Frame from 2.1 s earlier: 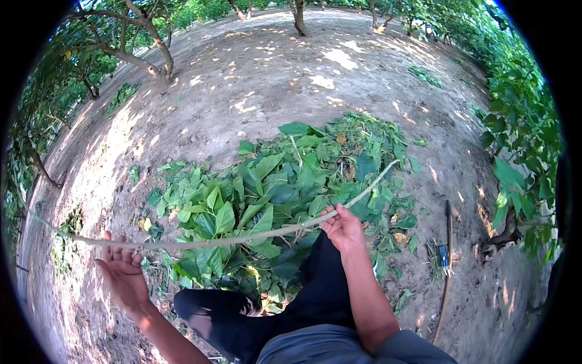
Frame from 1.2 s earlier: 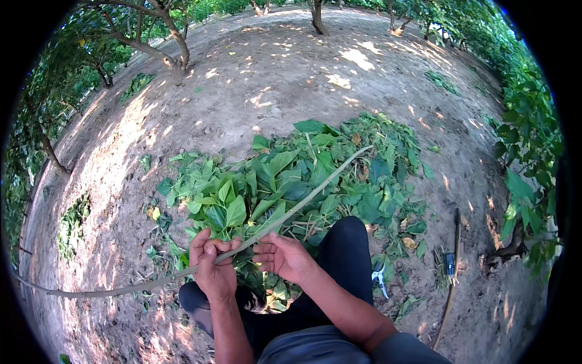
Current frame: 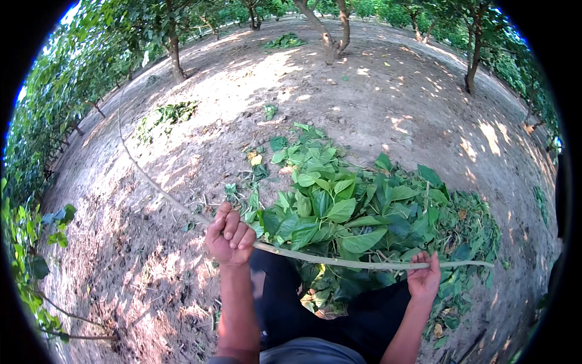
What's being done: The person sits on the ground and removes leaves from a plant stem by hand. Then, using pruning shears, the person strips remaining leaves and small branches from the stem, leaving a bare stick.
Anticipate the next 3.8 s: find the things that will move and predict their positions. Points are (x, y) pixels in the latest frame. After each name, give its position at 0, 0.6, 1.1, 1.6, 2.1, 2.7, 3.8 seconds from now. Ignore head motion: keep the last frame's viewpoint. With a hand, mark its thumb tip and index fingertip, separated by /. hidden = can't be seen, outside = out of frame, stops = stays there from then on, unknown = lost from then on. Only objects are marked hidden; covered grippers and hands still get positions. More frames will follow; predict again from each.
long bare green stem: (246, 242) (259, 202) (306, 211) (325, 216) (387, 224) (408, 221) (366, 205)
pruning shears: (397, 342) (397, 342) (397, 342) (397, 342) (397, 342) (397, 342) (428, 311)
left hand: (224, 216)/(230, 205) (245, 226)/(275, 213) (322, 206)/(343, 201) (293, 182)/(308, 191) (370, 192)/(392, 205) (405, 204)/(414, 219) (396, 206)/(404, 215)
right hand: (437, 253)/(427, 254) (436, 232)/(434, 230) (419, 242)/(420, 237) (423, 264)/(410, 261) (385, 347)/(380, 350) (365, 346)/(367, 345) (434, 312)/(433, 312)

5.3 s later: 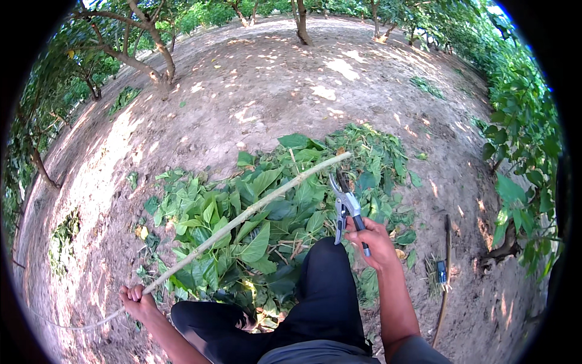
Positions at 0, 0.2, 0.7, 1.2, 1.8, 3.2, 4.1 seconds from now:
long bare green stem: (153, 286) (154, 287) (152, 293) (153, 295) (157, 298) (163, 298) (163, 298)
pruning shears: (346, 206) (347, 206) (344, 209) (339, 209) (331, 209) (297, 204) (296, 207)
left hand: (120, 293)/(122, 287) (122, 295)/(124, 287) (118, 295)/(122, 288) (120, 295)/(123, 288) (127, 300)/(130, 293) (135, 309)/(140, 303) (134, 310)/(139, 305)
right hand: (352, 234)/(351, 228) (353, 235)/(348, 223) (351, 232)/(351, 229) (342, 237)/(337, 227) (330, 238)/(329, 232) (293, 223)/(296, 223) (294, 224)/(297, 224)

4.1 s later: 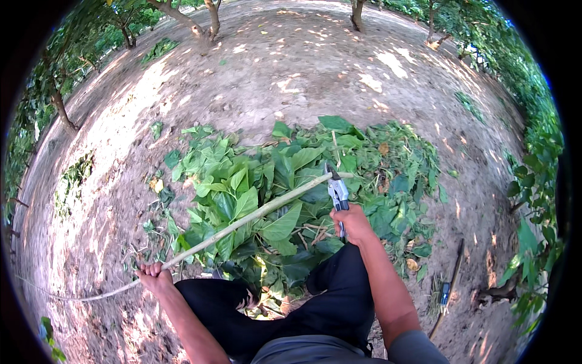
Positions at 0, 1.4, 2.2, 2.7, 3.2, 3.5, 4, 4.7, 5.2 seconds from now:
pruning shears: (338, 196) (312, 212) (314, 213) (314, 210) (315, 210) (317, 209) (314, 213) (299, 242) (293, 246)
right hand: (333, 214)/(335, 214) (309, 233)/(311, 230) (310, 233)/(314, 231) (309, 231)/(311, 229) (309, 231)/(314, 228) (312, 231)/(315, 228) (311, 232)/(315, 232) (297, 267)/(294, 259) (290, 268)/(293, 263)

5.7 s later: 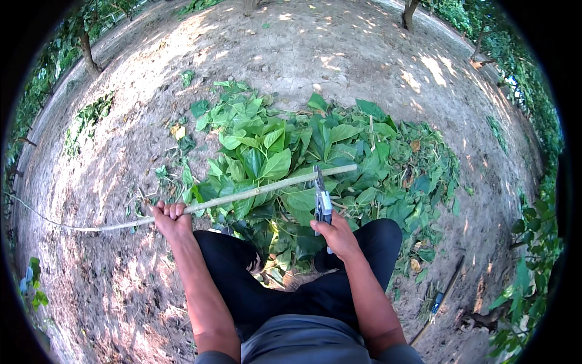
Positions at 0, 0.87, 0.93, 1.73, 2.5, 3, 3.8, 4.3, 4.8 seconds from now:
pruning shears: (323, 204) (321, 213) (323, 214) (329, 211) (318, 218) (311, 222) (309, 213) stops
left hand: (150, 209)/(160, 206) (152, 203)/(161, 200) (151, 202)/(161, 199) (149, 208)/(159, 204) (153, 210)/(160, 203) (150, 210)/(159, 204) (150, 207)/(160, 201) (151, 202)/(162, 198) (153, 197)/(163, 195)
right hand: (314, 222)/(317, 220) (310, 233)/(313, 229) (311, 233)/(314, 230) (320, 230)/(324, 229) (312, 243)/(310, 234) (304, 248)/(304, 240) (302, 235)/(306, 235) (297, 228)/(301, 228) (300, 229)/(303, 225)

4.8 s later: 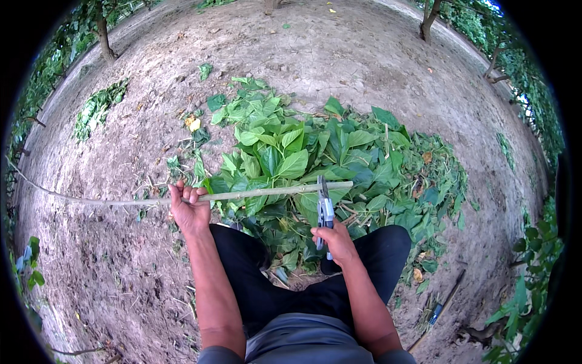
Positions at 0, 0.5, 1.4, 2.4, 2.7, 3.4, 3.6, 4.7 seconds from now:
pruning shears: (325, 212) (338, 210) (326, 222) (312, 209) (312, 211) (318, 216) (318, 217) (343, 210)
right hand: (315, 230)/(317, 226) (328, 229)/(330, 225) (318, 245)/(320, 240) (304, 229)/(306, 228) (304, 230)/(307, 230) (313, 233)/(310, 231) (315, 232)/(309, 231) (334, 229)/(336, 228)

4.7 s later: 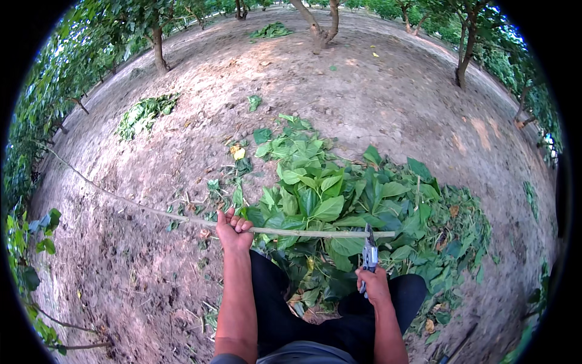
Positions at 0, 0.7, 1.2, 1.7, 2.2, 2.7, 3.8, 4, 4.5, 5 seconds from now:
long bare green stem: (247, 229) (246, 226) (247, 228) (245, 227) (245, 223) (236, 218) (238, 225) (241, 227) stops
pruning shears: (369, 256) (348, 264) (339, 265) (339, 253) (345, 256) (364, 253) (374, 246) (371, 248) (369, 252) (364, 261)
left hand: (218, 211)/(230, 211) (214, 213)/(228, 210) (215, 213)/(229, 211) (218, 211)/(232, 211) (230, 207)/(245, 207) (225, 204)/(238, 203) (226, 211)/(240, 210) (225, 213)/(238, 211) (220, 212)/(233, 212) (213, 215)/(226, 211)
right hand: (359, 272)/(361, 272) (339, 284)/(340, 282) (330, 282)/(332, 278) (331, 271)/(332, 271) (337, 267)/(337, 264) (355, 265)/(354, 260) (366, 264)/(367, 260) (364, 267)/(366, 262) (360, 269)/(364, 265) (354, 272)/(357, 274)

